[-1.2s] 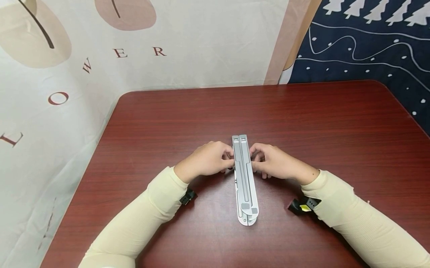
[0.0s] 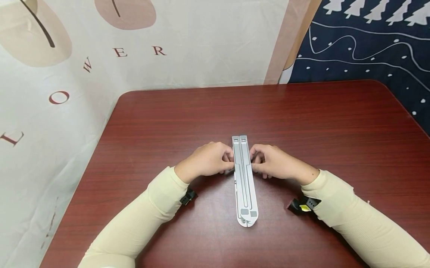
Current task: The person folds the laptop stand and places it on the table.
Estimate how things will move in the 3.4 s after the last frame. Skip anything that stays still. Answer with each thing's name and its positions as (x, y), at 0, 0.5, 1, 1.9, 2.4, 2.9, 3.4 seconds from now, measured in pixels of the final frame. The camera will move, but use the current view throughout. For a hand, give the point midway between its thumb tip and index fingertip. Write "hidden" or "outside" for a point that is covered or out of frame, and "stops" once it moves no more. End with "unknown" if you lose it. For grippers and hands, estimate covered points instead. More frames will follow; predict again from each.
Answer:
right hand: (244, 164) (244, 166) (244, 166) (244, 167) (244, 168) (246, 170) (246, 173)

